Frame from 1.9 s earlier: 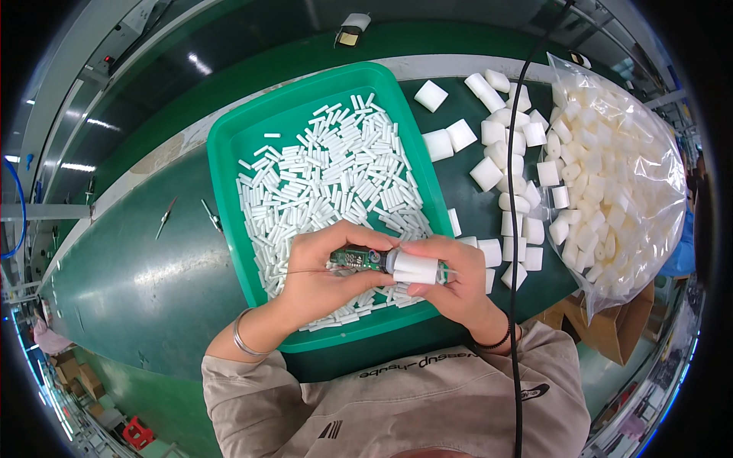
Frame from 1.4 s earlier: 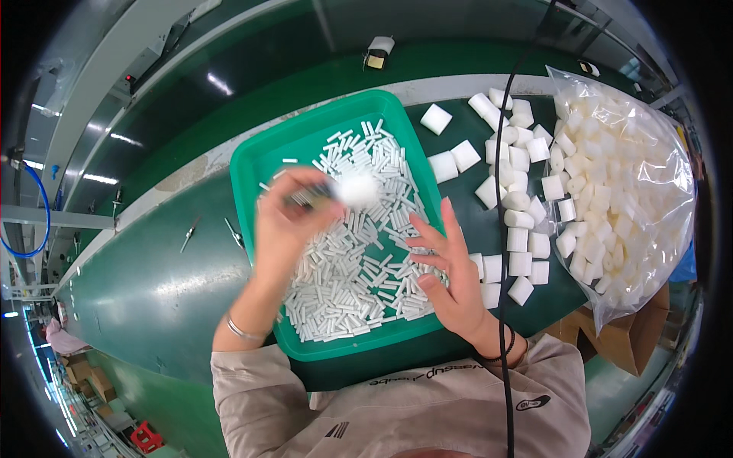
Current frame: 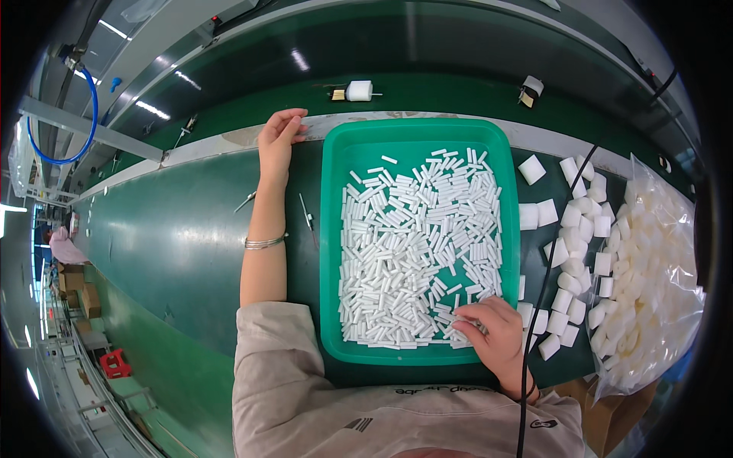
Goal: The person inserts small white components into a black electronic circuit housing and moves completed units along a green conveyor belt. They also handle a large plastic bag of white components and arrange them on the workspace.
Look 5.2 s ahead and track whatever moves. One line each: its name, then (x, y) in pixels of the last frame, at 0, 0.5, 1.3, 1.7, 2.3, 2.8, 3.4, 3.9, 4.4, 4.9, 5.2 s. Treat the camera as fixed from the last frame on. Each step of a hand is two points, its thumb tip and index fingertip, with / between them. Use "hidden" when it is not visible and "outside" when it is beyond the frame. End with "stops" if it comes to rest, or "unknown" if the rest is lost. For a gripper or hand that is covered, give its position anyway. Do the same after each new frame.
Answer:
black circuit housing: (187, 128) (216, 116) (289, 94) (464, 252) (452, 249) (469, 290) (473, 286) (460, 275) stops
white foam sleeve: (557, 252) (557, 252) (557, 252) (557, 252) (557, 252) (557, 252) (557, 252) (552, 263) (498, 293) (489, 299) (485, 296)
small white stick: hidden hidden hidden (488, 315) (489, 305) (493, 304) (489, 304) (482, 286) (479, 292) (486, 299) (491, 292)
left hand: (298, 116)/(303, 110) (213, 120)/(205, 113) (289, 112)/(257, 60) (472, 283)/(468, 193) (464, 281)/(465, 246) (474, 310)/(487, 284) (481, 309)/(488, 276) (469, 303)/(471, 263) (463, 312)/(464, 266) (472, 318)/(471, 271) (472, 312)/(472, 271)
right hand: (458, 324)/(465, 313) (469, 323)/(471, 312) (465, 322)/(469, 312) (487, 317)/(491, 306) (484, 312)/(491, 298) (493, 312)/(503, 301) (486, 317)/(500, 309) (547, 265)/(560, 248) (492, 305)/(515, 278) (476, 311)/(489, 289) (478, 309)/(488, 289)

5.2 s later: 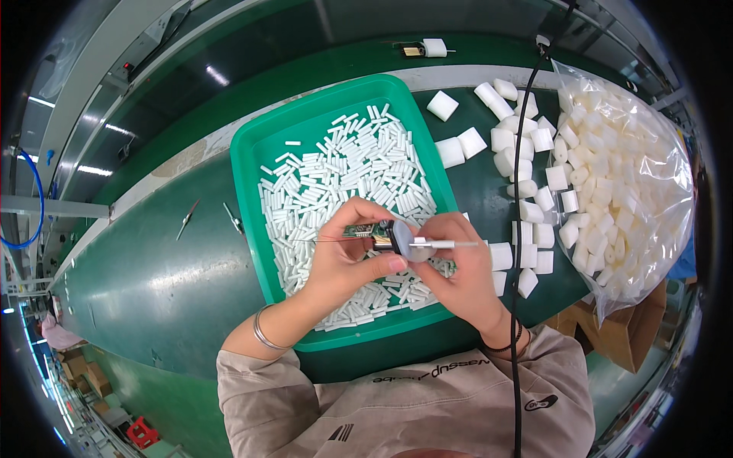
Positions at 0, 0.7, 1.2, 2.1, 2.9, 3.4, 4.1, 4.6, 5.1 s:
black circuit housing: (379, 235) (376, 237) (409, 243) (401, 254) (336, 207) (253, 69) (397, 33) stops
white foam sleeve: (420, 247) (428, 252) (443, 252) (442, 259) (384, 187) (281, 69) (418, 36) stops
black circuit housing: (120, 157) (120, 157) (120, 157) (120, 157) (120, 157) (120, 157) (175, 106) (280, 139) (387, 235)
left hand: (404, 267)/(389, 224) (398, 266)/(374, 221) (395, 266)/(374, 227) (396, 277)/(384, 237) (365, 222)/(306, 140) (292, 88)/(254, 46) (178, 120)/(178, 101) (246, 155)/(288, 105) (354, 248)/(379, 187)
right hand: (419, 263)/(420, 239) (433, 260)/(442, 239) (421, 272)/(445, 239) (417, 280)/(441, 257) (425, 267)/(434, 224) (411, 288)/(406, 255) (417, 289)/(411, 271) (419, 280)/(432, 268) (433, 280)/(437, 263)

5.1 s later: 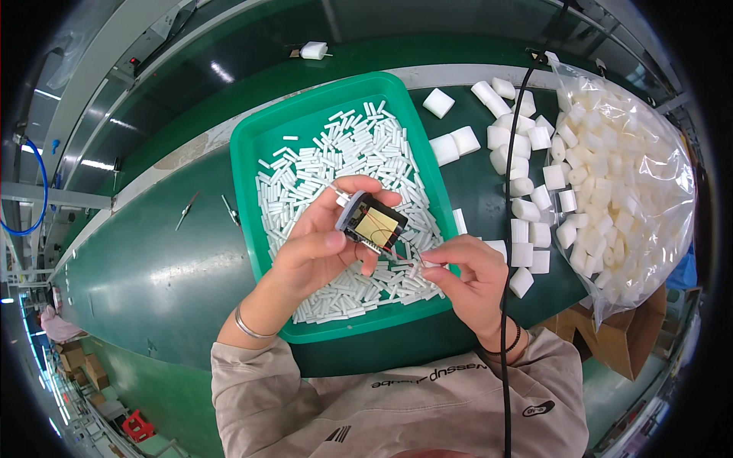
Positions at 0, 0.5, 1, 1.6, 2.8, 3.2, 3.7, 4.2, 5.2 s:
black circuit housing: (372, 223) (361, 206) (374, 238) (374, 237) (384, 250) (372, 253) (350, 214) (333, 225) (354, 238)
white foam sleeve: (465, 140) (465, 140) (465, 140) (465, 140) (465, 140) (465, 140) (464, 147) (429, 220) (410, 238)
small white stick: (431, 264) (462, 239) (442, 245) (448, 237) (421, 252) (410, 254) (390, 211) (380, 220) hidden
left hand: (341, 237)/(370, 179) (352, 232)/(343, 180) (387, 251)/(398, 210) (375, 248)/(387, 209) (402, 268)/(402, 224) (400, 278)/(406, 231) (377, 224)/(379, 191) (372, 250)/(355, 211) (392, 261)/(384, 229)
right hand: (424, 274)/(427, 256) (448, 252)/(459, 236) (438, 254)/(443, 238) (444, 243)/(446, 229) (427, 253)/(430, 244) (429, 263)/(425, 249) (471, 156)/(467, 127) (425, 235)/(432, 199) (406, 267)/(439, 241)

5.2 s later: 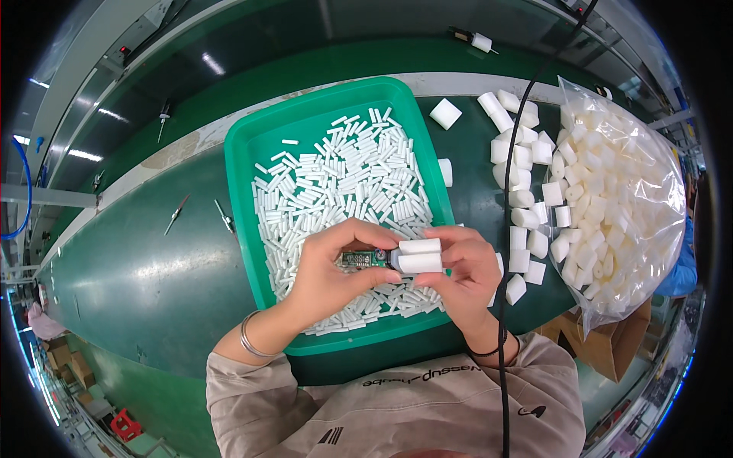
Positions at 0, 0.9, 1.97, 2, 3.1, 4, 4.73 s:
black circuit housing: (369, 260) (232, 79) (274, 62) stops
white foam sleeve: (419, 256) (253, 70) (294, 51) stops
black circuit housing: (165, 111) (165, 111) (367, 180) (367, 187) (365, 223) (368, 234) (348, 229)
white foam sleeve: (444, 173) (444, 173) (444, 173) (444, 173) (444, 173) (444, 173) (457, 205)
small white stick: hidden hidden hidden hidden (422, 252) (400, 237) (389, 221)
left hand: (397, 276)/(390, 244) (242, 81)/(222, 75) (370, 199)/(365, 148) (374, 207)/(369, 158) (380, 253)/(371, 196) (387, 252)/(378, 198) (376, 245)/(360, 209)
right hand: (411, 282)/(445, 258) (386, 296)/(384, 249) (398, 279)/(398, 264) (398, 281)/(397, 267) (426, 258)/(426, 244) (431, 230)/(428, 206) (455, 217)/(466, 190)

